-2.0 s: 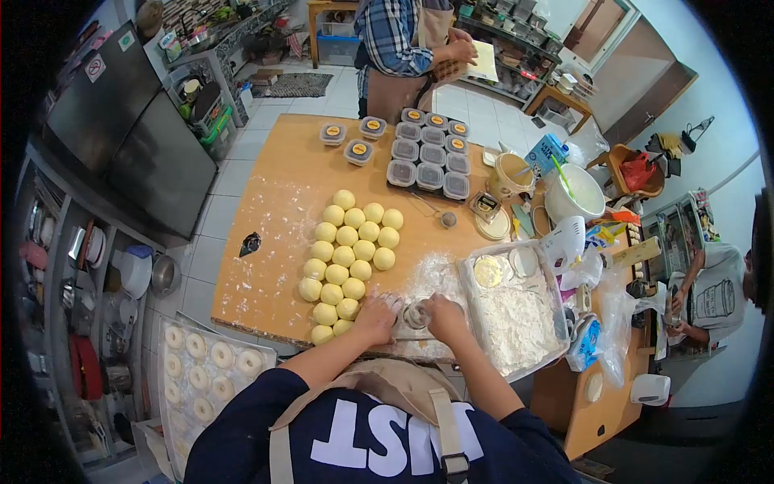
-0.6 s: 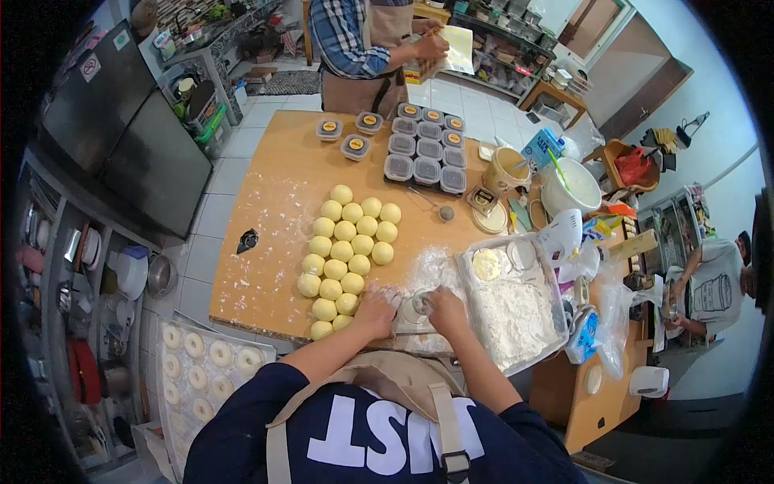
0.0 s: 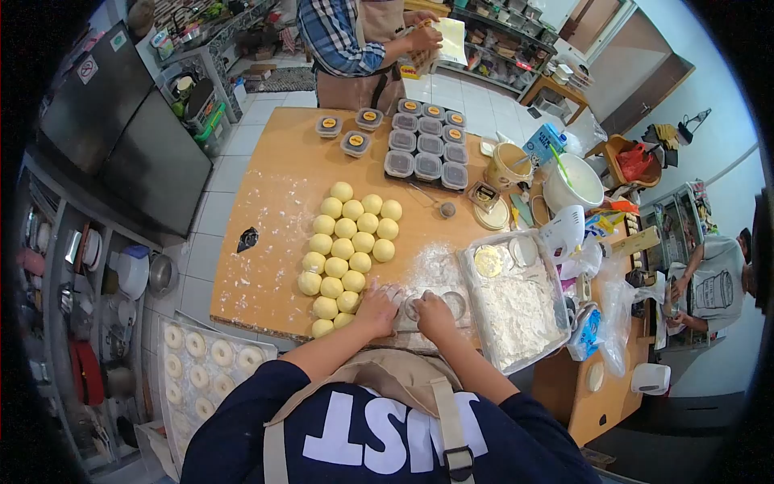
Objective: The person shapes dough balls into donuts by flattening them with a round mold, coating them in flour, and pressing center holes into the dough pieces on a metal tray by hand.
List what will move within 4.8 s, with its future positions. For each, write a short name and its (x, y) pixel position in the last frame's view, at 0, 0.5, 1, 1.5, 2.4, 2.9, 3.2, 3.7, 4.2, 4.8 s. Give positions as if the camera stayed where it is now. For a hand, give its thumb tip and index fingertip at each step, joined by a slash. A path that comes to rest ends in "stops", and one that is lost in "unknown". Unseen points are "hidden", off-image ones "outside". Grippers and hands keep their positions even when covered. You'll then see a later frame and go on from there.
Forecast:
round white dough press: (414, 309) (425, 306) (413, 309) (434, 301) (422, 305) (414, 309) (413, 309) (421, 305) (419, 302) (438, 267)
right hand: (422, 312)/(418, 310) (436, 310)/(429, 302) (424, 314)/(419, 310) (435, 304)/(435, 295) (432, 309)/(424, 303) (423, 312)/(419, 310) (422, 312)/(419, 310) (431, 309)/(426, 305) (429, 308)/(418, 302) (437, 314)/(437, 307)

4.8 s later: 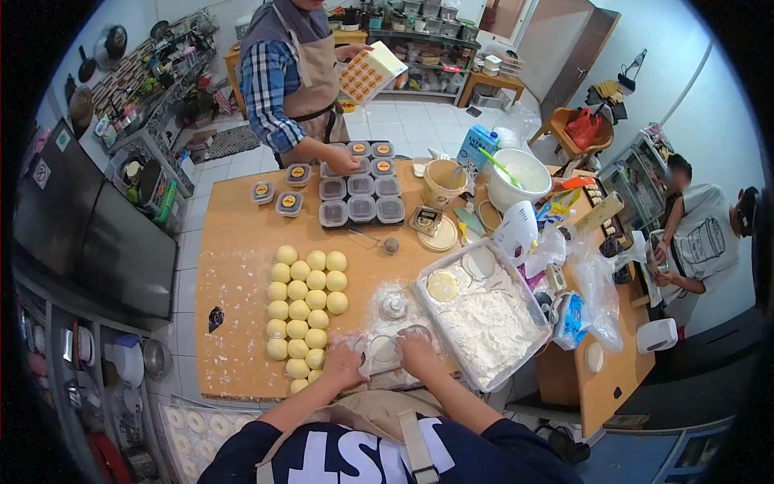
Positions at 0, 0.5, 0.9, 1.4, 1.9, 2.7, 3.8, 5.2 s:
white three-hole donut mold: (382, 356) (382, 352) (381, 352) (380, 352) (384, 348) (346, 333) (386, 353) (386, 353)
floured donut dough piece: (382, 350) (382, 350) (382, 350) (382, 350) (382, 350) (383, 345) (447, 312) (517, 318)
left hand: (367, 378)/(362, 338) (368, 378)/(362, 338) (368, 379)/(363, 340) (367, 378)/(362, 338) (369, 381)/(361, 339) (346, 378)/(317, 333) (453, 326)/(440, 300) (521, 305)/(521, 299)
right hand: (401, 351)/(401, 344) (407, 352)/(400, 343) (404, 355)/(399, 348) (396, 359)/(393, 357) (428, 310)/(419, 306) (389, 348)/(385, 341) (453, 322)/(458, 302) (521, 324)/(546, 293)

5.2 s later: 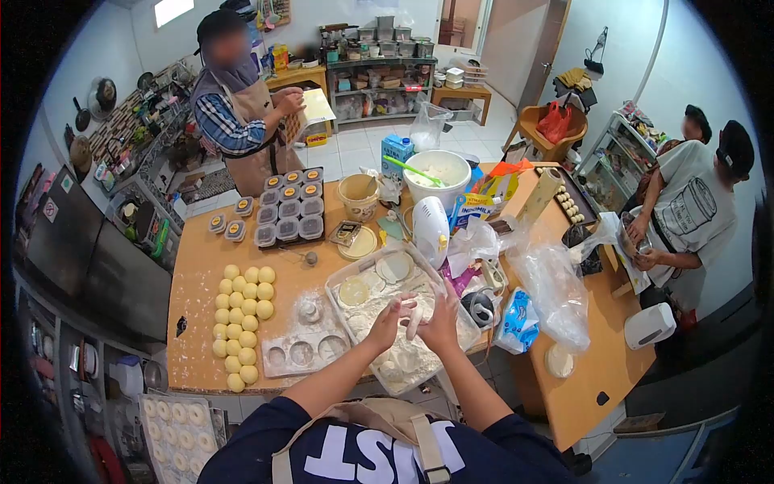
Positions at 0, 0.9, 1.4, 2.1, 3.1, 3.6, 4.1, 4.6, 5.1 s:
floured donut dough piece: (411, 316) (368, 323) (234, 348) (159, 424) (169, 435) (164, 433) (165, 443) (184, 463) (223, 471)
left hand: (393, 298)/(413, 295) (340, 300)/(367, 308) (206, 335)/(232, 335) (141, 425)/(153, 418) (149, 429)/(165, 424) (145, 430)/(159, 422) (148, 440)/(159, 434) (167, 463)/(176, 456) (207, 471)/(218, 464)
right hand: (414, 322)/(438, 286) (367, 314)/(367, 302) (224, 338)/(236, 331) (150, 419)/(159, 416) (154, 424)/(162, 424) (150, 421)/(156, 421) (147, 425)/(154, 427) (165, 451)/(177, 448) (205, 464)/(215, 457)

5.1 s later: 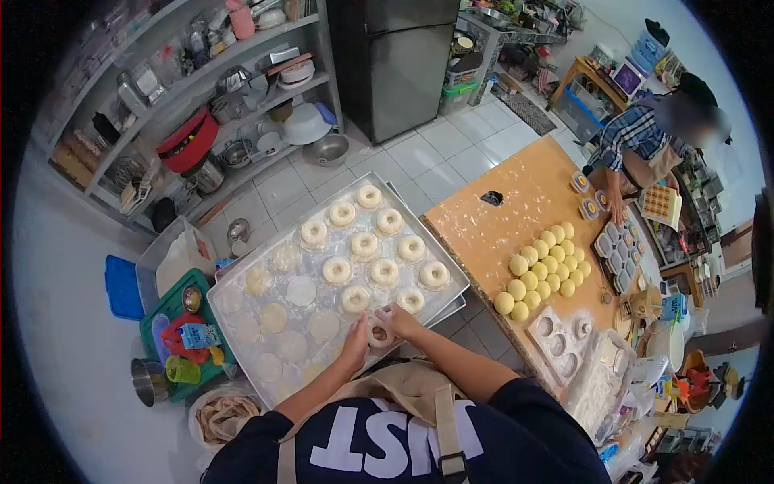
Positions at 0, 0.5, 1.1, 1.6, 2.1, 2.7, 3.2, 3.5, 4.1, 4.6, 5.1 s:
floured donut dough piece: hidden hidden hidden hidden hidden hidden hidden (582, 412) (597, 365) (595, 396) (599, 411)
left hand: (360, 314)/(373, 317) (375, 345)/(369, 317) (368, 343)/(372, 323) (371, 347)/(371, 329) (375, 351)/(374, 328) (487, 341)/(496, 322) (556, 388)/(568, 370) (552, 383)/(564, 365) (541, 371)/(550, 352) (546, 371)/(554, 353) (543, 359)/(565, 332)
right hand: (374, 312)/(383, 311) (396, 324)/(388, 315) (391, 340)/(378, 334) (385, 339)/(379, 334) (390, 339)/(381, 330) (541, 364)/(542, 360) (571, 417)/(582, 409) (575, 415)/(580, 406) (590, 371)/(589, 363) (593, 402)/(599, 390) (596, 419)/(601, 407)

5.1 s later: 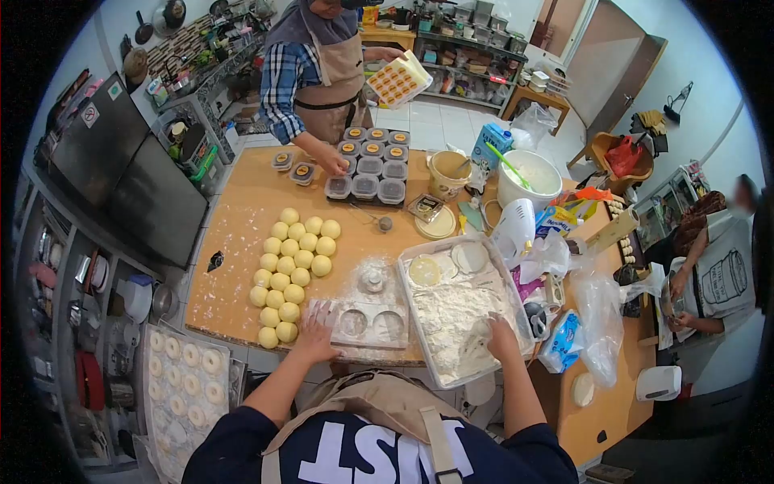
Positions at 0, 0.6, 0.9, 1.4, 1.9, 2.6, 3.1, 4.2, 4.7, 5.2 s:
round white dough press: (373, 278) (373, 278) (373, 278) (363, 301) (350, 319) stops
floured donut dough piece: (484, 328) (379, 308) (347, 318) (338, 313) stops
left hand: (341, 351)/(335, 312) (330, 343)/(338, 304) (329, 342)/(337, 302) (328, 336)/(335, 300) (329, 337)/(336, 301) (329, 338)/(336, 301) (329, 336)/(336, 300) (330, 332)/(337, 301) (329, 339)/(337, 299) (330, 339)/(337, 302)
right hand: (494, 334)/(487, 319) (378, 312)/(380, 304) (352, 316)/(357, 300) (372, 303)/(364, 294) (356, 326)/(351, 318) (357, 326)/(353, 319) (355, 326)/(351, 320) (352, 323)/(349, 319) (365, 321)/(359, 314) (353, 325)/(349, 319)

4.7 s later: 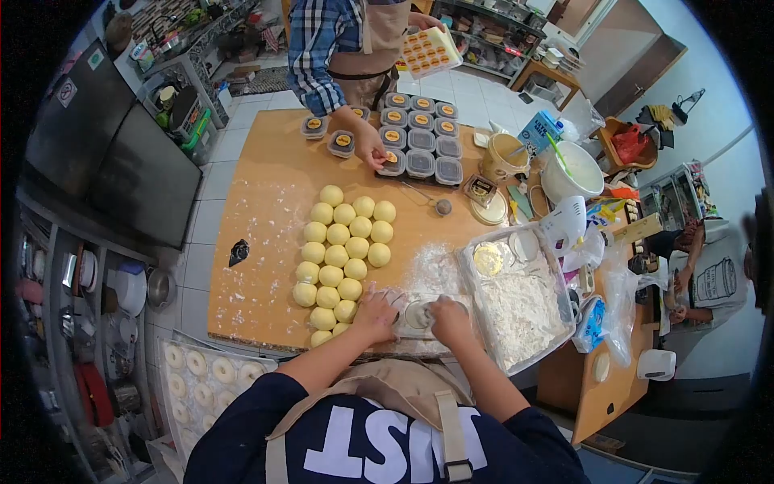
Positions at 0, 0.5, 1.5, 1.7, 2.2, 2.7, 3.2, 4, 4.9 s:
white three-hole donut mold: (412, 319) (414, 319) (412, 318) (413, 319) (417, 317) (417, 315) (418, 308) (386, 307) (428, 331)
round white dough press: (422, 313) (415, 314) (414, 316) (424, 304) (438, 270) (438, 270) hidden hidden hidden
floured donut dough piece: (418, 315) (418, 315) (418, 315) (418, 315) (418, 315) (418, 315) (418, 315) hidden (443, 295)
left hand: (397, 338)/(405, 295) (397, 338)/(404, 297) (396, 332)/(404, 296) (397, 336)/(403, 296) (396, 338)/(403, 297) (395, 337)/(403, 296) (393, 339)/(393, 292) (367, 345)/(356, 293) (441, 302)/(441, 276)
right hand: (441, 318)/(432, 310) (426, 322)/(420, 316) (426, 322)/(419, 316) (437, 309)/(429, 302) (433, 327)/(430, 313) (424, 323)/(424, 312) (497, 291)/(498, 282) (453, 320)/(462, 312) (442, 305)/(462, 290)

